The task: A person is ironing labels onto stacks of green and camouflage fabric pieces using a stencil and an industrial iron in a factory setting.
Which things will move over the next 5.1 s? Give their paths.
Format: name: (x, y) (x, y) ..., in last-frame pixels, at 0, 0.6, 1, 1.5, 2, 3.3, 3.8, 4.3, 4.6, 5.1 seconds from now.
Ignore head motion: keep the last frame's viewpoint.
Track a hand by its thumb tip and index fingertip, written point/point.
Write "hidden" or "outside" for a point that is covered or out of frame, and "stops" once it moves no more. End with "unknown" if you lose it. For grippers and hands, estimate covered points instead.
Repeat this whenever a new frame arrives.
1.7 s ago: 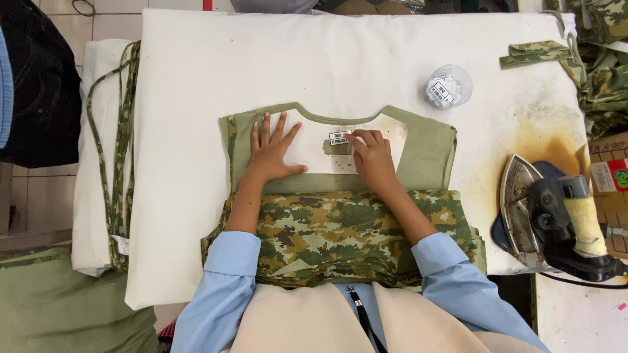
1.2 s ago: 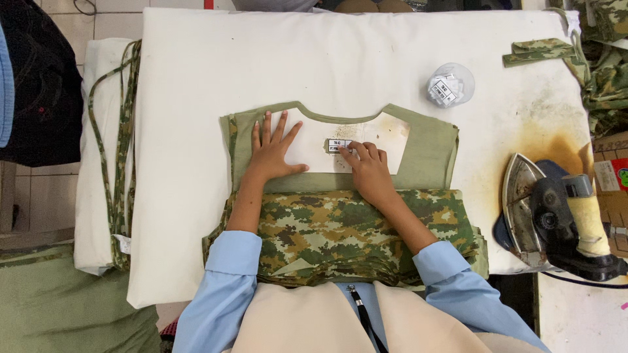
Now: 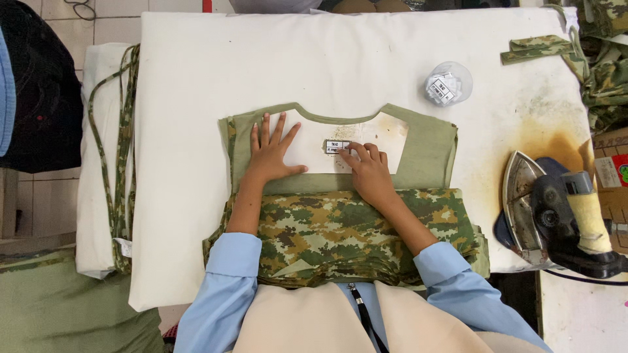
white stencil with rectangular cutout: (339, 145) (339, 145) (339, 145) (339, 145) (339, 145) (339, 145) (318, 125) (261, 76) stops
industrial steam iron: (559, 214) (559, 214) (557, 216) (542, 210) (377, 149) (559, 212) (555, 206) stops
ID card in clear plastic holder: hidden hidden hidden hidden hidden hidden (161, 194) (161, 194) (161, 194) (174, 198)
left hand: (308, 171)/(299, 124) (307, 172)/(300, 125) (309, 169)/(299, 124) (308, 170)/(299, 124) (309, 171)/(297, 123) (288, 140)/(284, 116) (241, 117)/(239, 106) (232, 126)/(192, 113) (290, 187)/(290, 193) (303, 180)/(288, 166)
right hand: (356, 165)/(341, 154) (373, 162)/(363, 151) (562, 176)/(586, 180) (540, 182)/(563, 192) (349, 152)/(360, 130) (567, 177)/(594, 180) (607, 172)/(621, 176) (355, 182)/(352, 172) (220, 176)/(204, 171) (200, 200)/(157, 212)

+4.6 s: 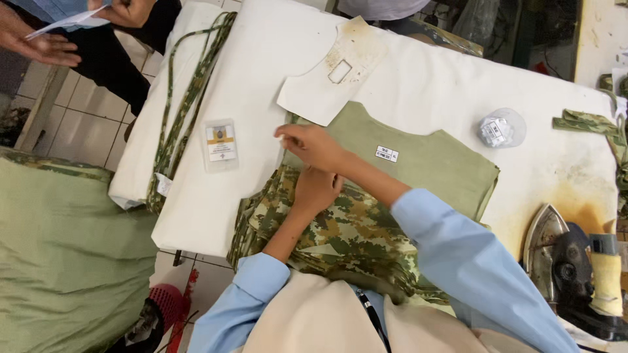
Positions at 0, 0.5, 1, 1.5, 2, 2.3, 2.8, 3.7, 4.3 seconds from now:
white stencil with rectangular cutout: (338, 72) (338, 72) (338, 72) (338, 72) (338, 72) (338, 72) (338, 72) (342, 74) (281, 67)
ID card in clear plastic holder: (221, 144) (226, 154) (314, 219) (409, 327) (339, 352) hidden hidden hidden hidden
left hand: (338, 176)/(334, 182) (344, 176)/(334, 160) (348, 175)/(339, 176) (320, 344)/(327, 343) (311, 292)/(308, 291) (352, 289)/(353, 287) (354, 286)/(347, 289) (347, 123)/(324, 74) (286, 113)/(263, 78)
right hand: (286, 143)/(274, 134) (246, 164)/(207, 162) (319, 221)/(303, 205) (420, 324)/(401, 331) outside (340, 350)/(321, 334) (329, 351)/(317, 349) (409, 229)/(402, 226) (441, 256)/(447, 249)

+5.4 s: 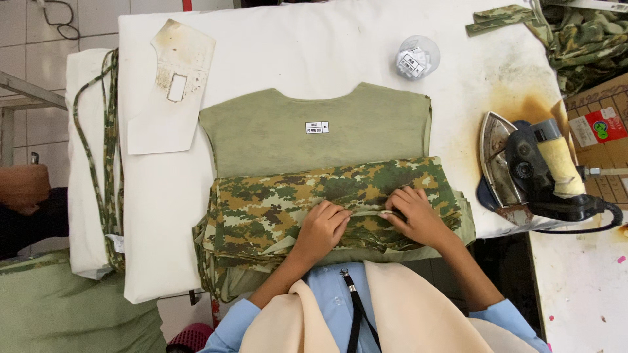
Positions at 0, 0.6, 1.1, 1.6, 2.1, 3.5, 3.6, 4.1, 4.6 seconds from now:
green and camouflage fabric piece: (329, 206) (327, 204) (326, 204) (328, 206) (320, 136) (308, 131) stops
left hand: (350, 217)/(349, 214) (365, 217)/(357, 214) (369, 216)/(371, 205) (257, 237)/(265, 223) (244, 107)/(250, 102) (251, 111)/(248, 100) (259, 107)/(258, 96) (255, 109)/(256, 106) (242, 108)/(240, 97)
right hand: (381, 214)/(390, 213) (390, 217)/(392, 220) (397, 207)/(396, 210) (412, 210)/(413, 204) (383, 93)/(384, 91) (354, 112)/(349, 101) (315, 116)/(308, 105) (272, 115)/(268, 103) (269, 104)/(270, 97)

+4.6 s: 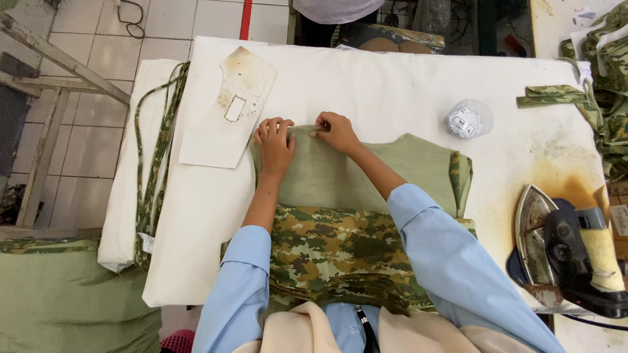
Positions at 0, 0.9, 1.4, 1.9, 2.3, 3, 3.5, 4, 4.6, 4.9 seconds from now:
white stencil with rectangular cutout: (234, 109) (221, 110) (358, 159) (364, 165) stops
green and camouflage fabric piece: (357, 177) (368, 190) stops
left hand: (291, 135)/(292, 126) (210, 133)/(184, 129) (340, 153)/(337, 148) (335, 199)/(332, 144) (337, 185)/(330, 142) (334, 192)/(329, 140) (337, 186)/(328, 139) (338, 189)/(331, 143) (340, 188)/(334, 143) (344, 182)/(335, 142)
right hand: (316, 136)/(318, 129) (407, 150)/(410, 145) (428, 163)/(445, 136) (392, 166)/(407, 146) (393, 166)/(407, 146) (387, 170)/(405, 145) (387, 171)/(408, 148) (391, 168)/(407, 147) (393, 169)/(408, 150) (394, 172)/(408, 157)

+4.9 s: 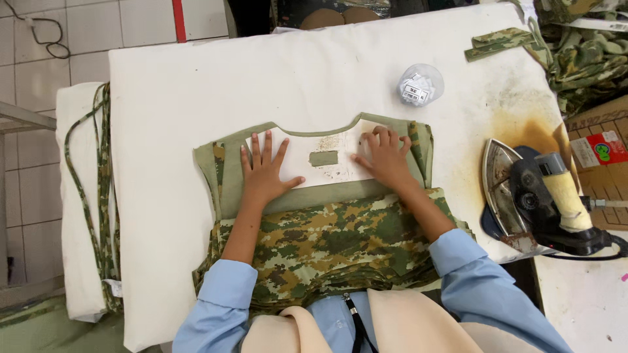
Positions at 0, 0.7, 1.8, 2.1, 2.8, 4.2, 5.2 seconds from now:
industrial steam iron: (538, 196) (538, 196) (538, 196) (538, 196) (538, 196) (538, 196) (508, 184)
small white printed label: (414, 93) (410, 92) (322, 159) stops
right hand: (355, 158)/(366, 139) (414, 98)/(418, 93) (327, 161)/(322, 157) (332, 148)/(325, 145) (338, 175)/(323, 165) (348, 170)/(329, 161) (501, 153)/(521, 143)

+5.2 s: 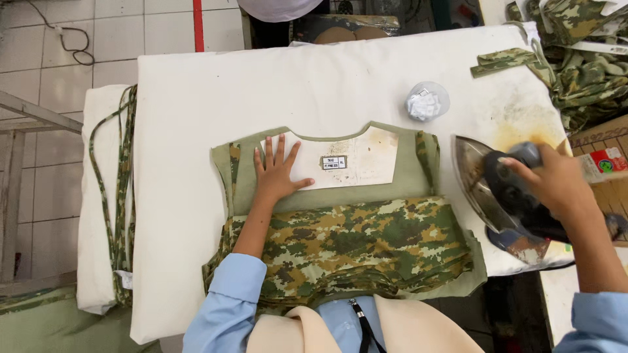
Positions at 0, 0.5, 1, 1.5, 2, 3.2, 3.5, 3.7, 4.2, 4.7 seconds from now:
white stencil with rectangular cutout: (333, 161) (333, 161) (333, 161) (333, 161) (323, 172) (194, 204) stops
industrial steam iron: (512, 192) (370, 164) (368, 165) (514, 190) (534, 208) (541, 203) stops
green and camouflage fabric piece: (345, 247) (345, 247) (345, 247) (345, 247) (345, 247) (348, 241) (340, 171) (338, 170) (331, 172) (331, 172)
left hand: (314, 181)/(298, 142) (314, 184)/(294, 142) (289, 161)/(280, 140) (290, 157)/(278, 136) (262, 160)/(266, 153) (258, 282)/(263, 254) (243, 153)/(245, 149) (248, 145)/(249, 143) (288, 139)/(281, 133) (238, 155)/(226, 140)
right hand: (505, 161)/(525, 153) (347, 169)/(356, 147) (346, 173)/(354, 149) (512, 158)/(535, 159) (532, 171)/(565, 160) (464, 245)/(450, 227) (435, 136)/(431, 135) (422, 133)/(424, 132) (382, 147)/(378, 131) (403, 144)/(420, 126)

